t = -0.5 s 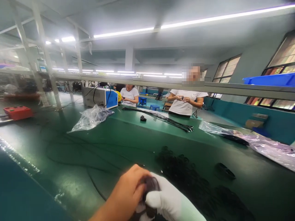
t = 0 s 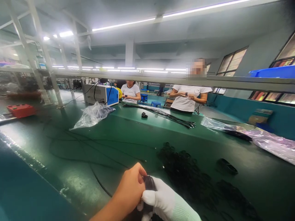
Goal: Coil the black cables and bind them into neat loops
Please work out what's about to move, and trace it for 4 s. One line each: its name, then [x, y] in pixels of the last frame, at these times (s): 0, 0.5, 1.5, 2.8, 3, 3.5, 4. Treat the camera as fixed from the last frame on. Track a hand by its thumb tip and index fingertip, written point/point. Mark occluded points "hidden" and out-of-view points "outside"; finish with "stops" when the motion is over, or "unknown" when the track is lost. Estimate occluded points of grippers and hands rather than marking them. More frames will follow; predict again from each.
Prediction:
black cable: [149, 190] [147, 194] [176, 171] [159, 188] [161, 183] [169, 184] [161, 185]
left hand: [145, 182]/[145, 179] [138, 185]/[145, 186] [164, 168]/[163, 171] [157, 207]/[158, 186] [152, 193]/[153, 197] [158, 175]/[163, 166] [159, 178]/[161, 171]
right hand: [142, 194]/[137, 194] [141, 205]/[135, 197] [170, 167]/[170, 161] [150, 199]/[150, 165] [155, 195]/[152, 177] [171, 205]/[159, 175] [164, 171]/[149, 179]

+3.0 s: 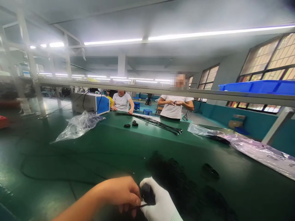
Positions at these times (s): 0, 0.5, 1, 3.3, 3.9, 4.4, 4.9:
black cable: [147, 195] [155, 194] [146, 196] hidden hidden [193, 160] [193, 160]
black cable: [60, 180] [60, 180] [60, 180] [60, 180] [60, 180] [93, 196] [144, 220]
left hand: [136, 207]/[137, 212] [142, 186]/[147, 176] [143, 189]/[146, 181] unknown
right hand: [141, 209]/[138, 189] [152, 217]/[143, 186] [148, 182]/[134, 192] unknown

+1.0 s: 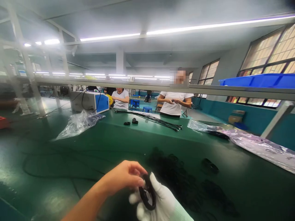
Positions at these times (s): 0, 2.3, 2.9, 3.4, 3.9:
black cable: [147, 192] hidden hidden [193, 156] [193, 156]
black cable: [62, 177] [62, 177] [62, 177] [95, 193] [145, 216]

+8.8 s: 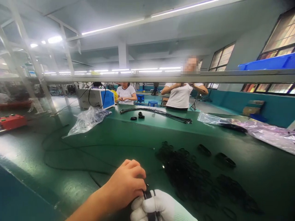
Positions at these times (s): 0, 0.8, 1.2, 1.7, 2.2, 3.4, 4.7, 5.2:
black cable: [149, 201] [152, 198] [156, 205] [160, 205] [155, 195] [151, 196] [166, 175] [160, 183]
left hand: [144, 189]/[144, 192] [149, 201]/[144, 195] [147, 199]/[150, 201] [152, 199]/[163, 199] [146, 190]/[157, 192] [144, 187]/[143, 185] [155, 175]/[150, 177] [150, 195]/[155, 188]
right hand: [145, 210]/[140, 208] [145, 212]/[140, 218] unknown

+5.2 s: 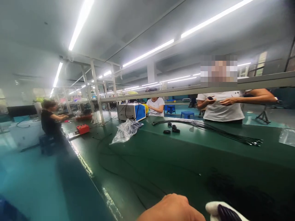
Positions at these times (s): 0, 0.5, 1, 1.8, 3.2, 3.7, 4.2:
black cable: [134, 158] [134, 158] [134, 158] [134, 158] [134, 158] [125, 169] [118, 152]
left hand: outside outside outside [202, 207]/[204, 202] [140, 189]/[143, 190] [128, 180]/[128, 178] [122, 153]/[123, 152]

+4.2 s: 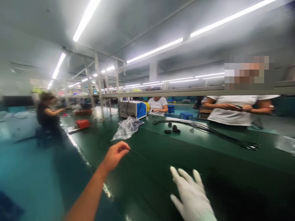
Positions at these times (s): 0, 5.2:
black cable: [129, 150] outside
left hand: [127, 151]/[128, 150] outside

